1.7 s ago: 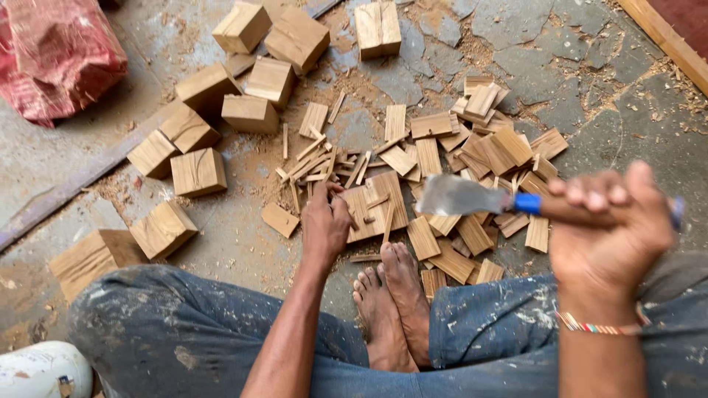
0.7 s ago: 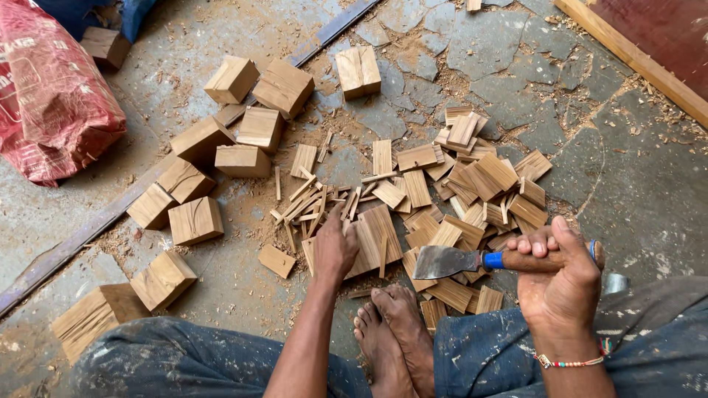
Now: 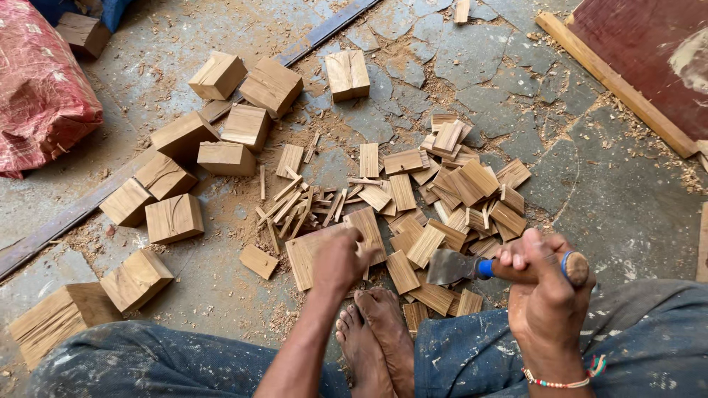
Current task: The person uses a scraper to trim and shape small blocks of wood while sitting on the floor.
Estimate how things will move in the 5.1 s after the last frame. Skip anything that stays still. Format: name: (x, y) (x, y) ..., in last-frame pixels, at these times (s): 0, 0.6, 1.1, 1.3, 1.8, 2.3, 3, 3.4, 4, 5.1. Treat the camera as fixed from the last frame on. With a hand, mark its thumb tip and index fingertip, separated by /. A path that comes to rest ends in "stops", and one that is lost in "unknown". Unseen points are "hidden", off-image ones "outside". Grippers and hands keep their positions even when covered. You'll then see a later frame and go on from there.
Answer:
wide chisel with wooden handle and blue collar: (494, 269) (462, 280) (478, 278) (472, 275) (483, 275) (501, 270) (497, 269) (496, 266) (491, 266) (478, 270)
thin rectangular wood slat: (426, 245) (426, 245) (426, 245) (426, 245) (426, 245) (436, 255) (352, 258) (333, 256) (331, 244) (339, 225)
narrow dark wood strip: (344, 295) (344, 295) (361, 292) hidden hidden hidden hidden hidden hidden hidden
left hand: (371, 248)/(356, 242) (304, 218)/(291, 210) (352, 278)/(352, 278) (355, 278)/(353, 283) (359, 244)/(339, 214) (447, 266)/(425, 242) (357, 255)/(359, 234) (358, 253)/(363, 244) (350, 246)/(357, 240) (347, 260)/(352, 250)
right hand: (534, 238)/(534, 255) (449, 258)/(457, 279) (465, 246)/(469, 267) (457, 244)/(463, 266) (470, 239)/(473, 259) (517, 227)/(527, 230) (505, 229)/(514, 229) (500, 224)/(507, 226) (491, 225)/(498, 226) (463, 236)/(470, 238)

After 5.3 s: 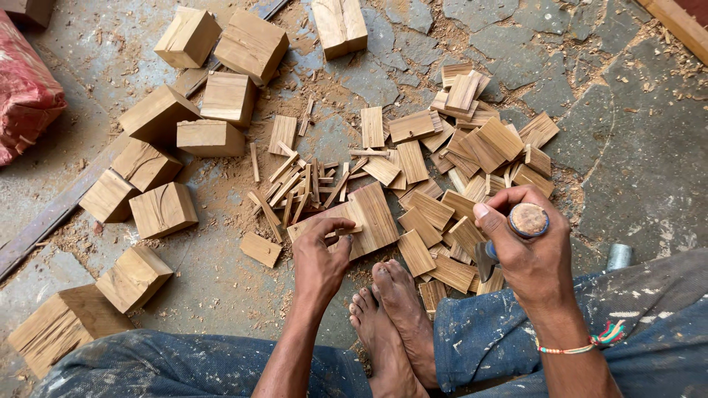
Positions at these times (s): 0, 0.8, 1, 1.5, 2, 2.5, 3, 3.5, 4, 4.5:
wide chisel with wooden handle and blue collar: (500, 243) (404, 208) (382, 210) (372, 205) (365, 209) (356, 211) (357, 211) (372, 218) (385, 198) (359, 199)
thin rectangular wood slat: (346, 231) (351, 235) (346, 230) (347, 229) (350, 224) (348, 222) (345, 223) (339, 225) (332, 230) (301, 225)
left hand: (345, 236)/(350, 227) (363, 224)/(362, 217) (362, 220)/(358, 214) (360, 214)/(364, 208) (360, 212)/(361, 207) (352, 207)/(354, 211) (352, 211)/(354, 210) (340, 209)/(348, 195) (347, 211)/(347, 201) (321, 200)/(317, 189)
right hand: (480, 209)/(491, 212) (393, 169)/(404, 193) (362, 170)/(382, 200) (340, 176)/(364, 197) (324, 189)/(350, 205) (313, 178)/(328, 192) (313, 185)/(342, 207) (364, 184)/(372, 203) (378, 152)/(403, 180) (363, 164)/(376, 185)

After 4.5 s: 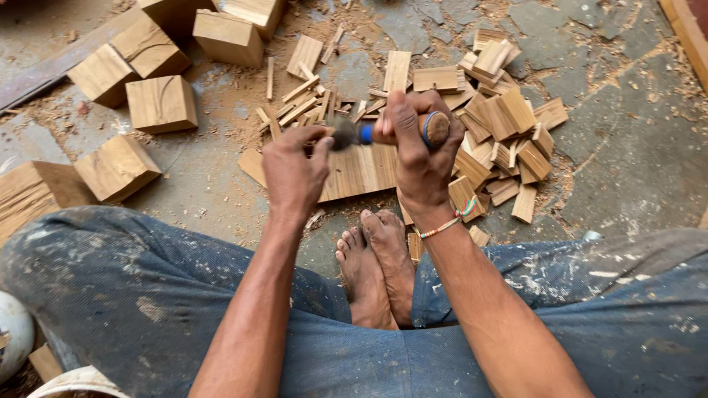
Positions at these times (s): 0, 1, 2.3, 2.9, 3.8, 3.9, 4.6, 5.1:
wide chisel with wooden handle and blue collar: (376, 133) (392, 124) (388, 125) (377, 124) (378, 124) (381, 125) (390, 123) (378, 133)
thin rectangular wood slat: (315, 144) (354, 161) (352, 158) (348, 156) (355, 144) (354, 145) (357, 146) (350, 148)
left hand: (326, 140)/(324, 128) (359, 163)/(360, 154) (357, 161)/(357, 151) (345, 154)/(356, 149) (355, 155)/(359, 155) (352, 157)/(355, 146) stops
right hand: (389, 97)/(395, 123) (360, 69)/(382, 115) (356, 69)/(377, 107) (347, 74)/(364, 106) (376, 77)/(391, 108) (370, 76)/(387, 107) (366, 84)/(383, 113) (356, 104)/(376, 120)

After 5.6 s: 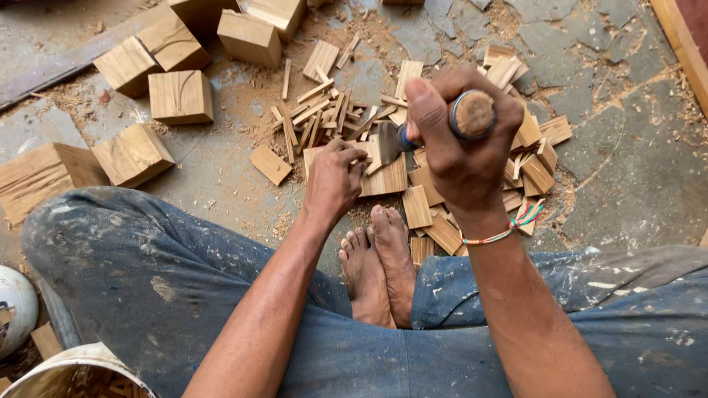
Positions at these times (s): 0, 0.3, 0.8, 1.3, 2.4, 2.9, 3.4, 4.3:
wide chisel with wooden handle and blue collar: (417, 133) (405, 131) (400, 134) (409, 128) (406, 140) (388, 126) (381, 128) (379, 127)
thin rectangular wood slat: (364, 156) (354, 164) (355, 164) (361, 153) (352, 156) (350, 155) (350, 152) (350, 148)
left hand: (361, 165)/(365, 157) (358, 167)/(363, 160) (358, 167)/(363, 159) (361, 155)/(365, 150) (353, 161)/(357, 152) (352, 160)/(353, 154) (351, 160)/(353, 157) (350, 158)/(348, 149)
right hand: (416, 89)/(425, 121) (398, 84)/(410, 119) (389, 84)/(402, 121) (399, 64)/(410, 108) (407, 90)/(414, 120) (380, 70)/(394, 111) (364, 74)/(379, 114) (343, 74)/(355, 101)

